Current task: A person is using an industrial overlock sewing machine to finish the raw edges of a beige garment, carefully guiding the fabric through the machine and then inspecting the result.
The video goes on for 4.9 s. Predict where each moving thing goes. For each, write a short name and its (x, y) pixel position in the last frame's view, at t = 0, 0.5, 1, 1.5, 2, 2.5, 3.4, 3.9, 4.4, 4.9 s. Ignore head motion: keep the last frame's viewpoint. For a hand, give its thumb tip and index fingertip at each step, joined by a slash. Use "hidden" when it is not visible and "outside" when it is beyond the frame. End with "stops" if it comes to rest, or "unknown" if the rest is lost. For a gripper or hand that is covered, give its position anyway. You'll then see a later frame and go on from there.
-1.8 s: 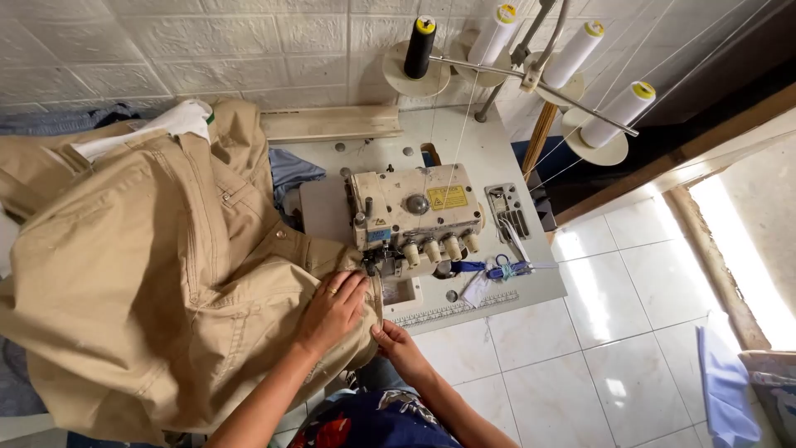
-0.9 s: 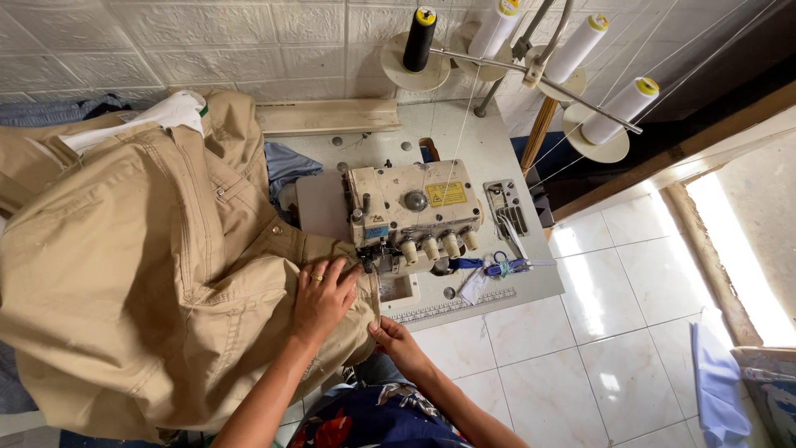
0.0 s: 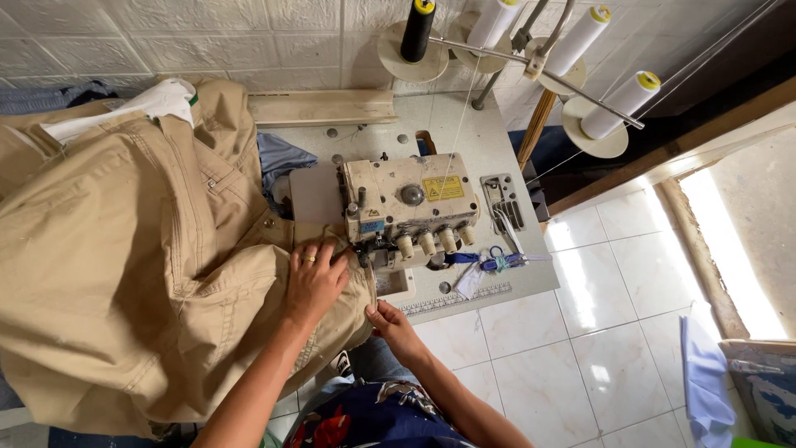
left hand: (346, 271)/(344, 258) (338, 250)/(342, 244) (354, 300)/(365, 282) (346, 291)/(361, 274) (340, 282)/(355, 268) (338, 275)/(353, 263) (335, 267)/(345, 254) (333, 260)/(342, 247) (330, 246)/(336, 238) (330, 243)/(334, 233)
right hand: (367, 307)/(367, 320) (359, 297)/(357, 309) (363, 318)/(352, 316) (351, 301)/(349, 310) (360, 295)/(358, 307) (364, 302)/(359, 313) (370, 292)/(368, 305) (356, 303)/(359, 315) (359, 297)/(361, 309) (358, 309)/(360, 320)

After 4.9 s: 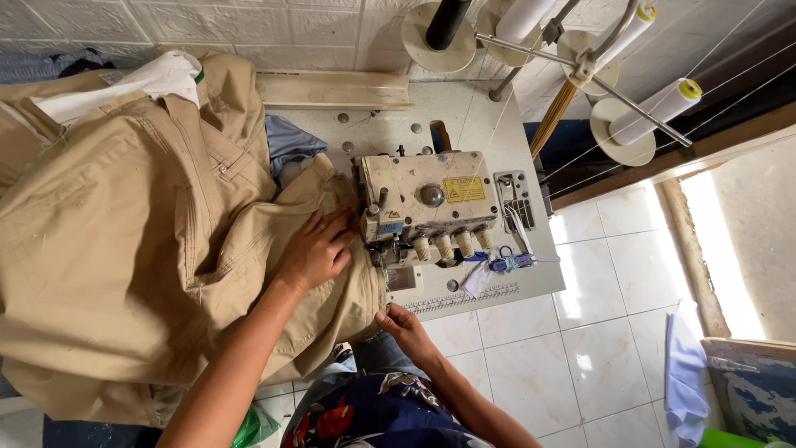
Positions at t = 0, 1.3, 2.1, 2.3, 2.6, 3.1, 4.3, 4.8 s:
left hand: (351, 245)/(355, 236) (344, 219)/(352, 200) (355, 243)/(361, 235) (351, 231)/(361, 213) (345, 215)/(354, 199) (329, 204)/(354, 181) (361, 220)/(364, 195) (341, 220)/(356, 198)
right hand: (374, 312)/(376, 324) (372, 331)/(370, 333) (379, 338)/(384, 349) (379, 332)/(387, 342) (380, 323)/(389, 334) (379, 328)/(391, 338) (388, 311)/(391, 324) (378, 341)/(384, 343)

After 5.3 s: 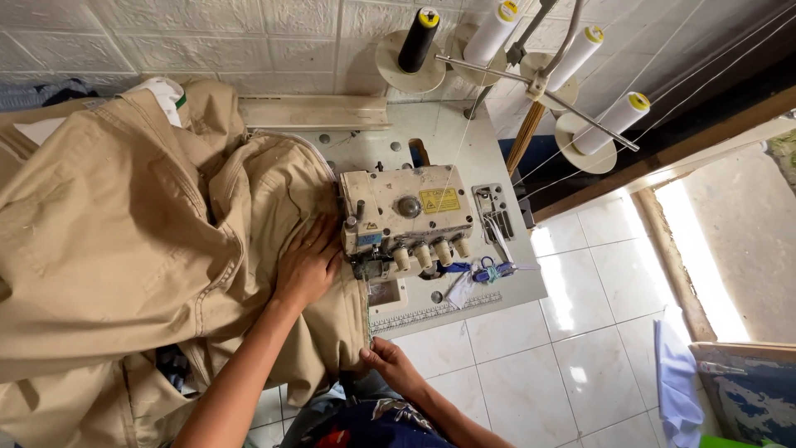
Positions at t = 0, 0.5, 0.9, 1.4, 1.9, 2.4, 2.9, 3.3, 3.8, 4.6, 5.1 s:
beige trousers: (168, 258) (169, 254) (168, 245) (167, 252) (167, 250) (173, 238) (171, 253) (174, 266) (179, 271) (182, 265) (178, 260)
left hand: (343, 255)/(342, 230) (330, 234)/(336, 205) (324, 205)/(331, 183) (342, 254)/(344, 235) (340, 240)/(342, 214) (331, 210)/(337, 184) (288, 324)/(237, 313) (251, 323)/(257, 328) (246, 319)/(240, 308) (241, 260)/(235, 262) (223, 240)/(220, 247)
right hand: (362, 352)/(366, 361) (363, 324)/(381, 335) (358, 310)/(373, 321) (360, 345)/(361, 352) (363, 331)/(372, 342) (356, 311)/(374, 324) (353, 346)/(357, 345) (363, 361)/(359, 365) (370, 356)/(380, 367) (363, 320)/(368, 329) (360, 325)/(367, 335)

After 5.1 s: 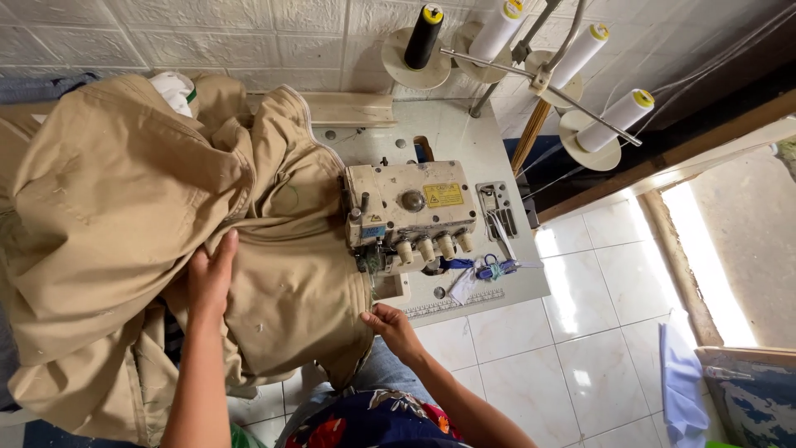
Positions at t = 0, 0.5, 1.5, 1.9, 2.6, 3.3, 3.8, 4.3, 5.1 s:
left hand: (230, 223)/(228, 231) (255, 319)/(248, 350) (247, 274)/(240, 268) (262, 322)/(247, 349) (242, 306)/(242, 290) (245, 298)/(239, 272) (258, 318)/(262, 309) (254, 282)/(255, 288) (353, 327)/(366, 308)
right hand: (362, 314)/(369, 324) (358, 346)/(382, 352) (359, 310)/(366, 321) (361, 338)/(373, 348) (365, 326)/(379, 337) (365, 322)/(366, 333) (361, 343)/(360, 352) (353, 315)/(358, 326) (360, 306)/(359, 317)

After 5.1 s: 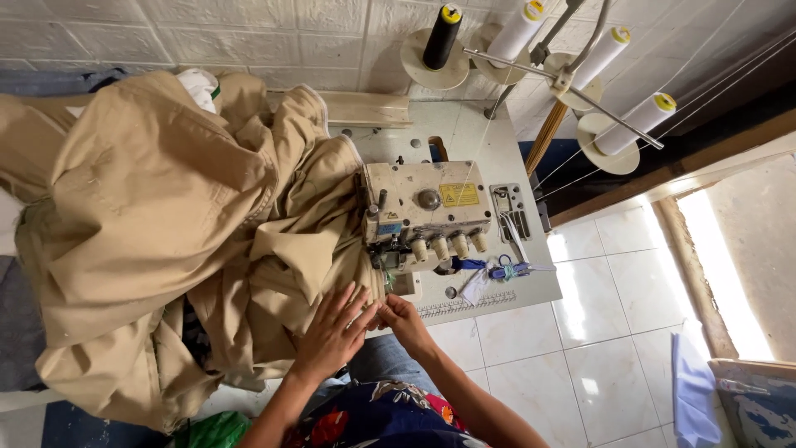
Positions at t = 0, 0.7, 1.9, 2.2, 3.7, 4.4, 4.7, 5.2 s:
beige trousers: (203, 236) (204, 237) (195, 225) (200, 218) (191, 230) (171, 251) (167, 257) (166, 260)
blue-handled scissors: (511, 270) (511, 270) (511, 270) (511, 270) (432, 359) (349, 281) (363, 322) (410, 317)
left hand: (366, 322)/(380, 303) (347, 295)/(366, 286) (335, 264)/(341, 259) (353, 248)/(358, 246) (226, 168)/(225, 168) (186, 249)/(182, 251) (161, 285)/(158, 290) (206, 353)/(208, 330)
right hand: (373, 301)/(372, 312) (379, 295)/(376, 309) (401, 299)/(398, 319) (495, 284)/(491, 289) (426, 317)/(412, 312) (347, 246)/(326, 259) (356, 283)/(344, 299) (448, 293)/(447, 296)

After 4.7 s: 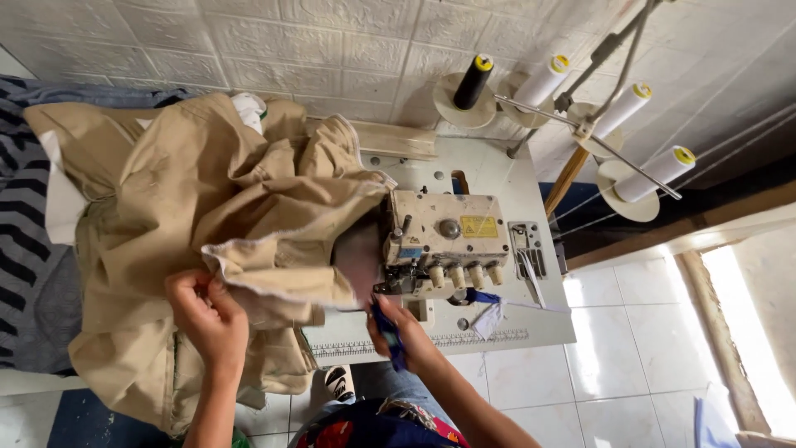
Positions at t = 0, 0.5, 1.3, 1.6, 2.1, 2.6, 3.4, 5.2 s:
beige trousers: (218, 255) (212, 258) (216, 266) (175, 254) (107, 281) outside (84, 356) outside
blue-handled scissors: (388, 333) (432, 335) (485, 337) stops
left hand: (210, 279)/(206, 284) (235, 350)/(240, 328) (149, 245)/(152, 255) (22, 165)/(32, 157) unknown
right hand: (381, 298)/(367, 313) (465, 320)/(462, 323) (337, 341)/(326, 332) (307, 315)/(298, 303) (254, 343)/(265, 294) (49, 286)/(52, 249) (244, 286)/(246, 261) outside/(10, 389)

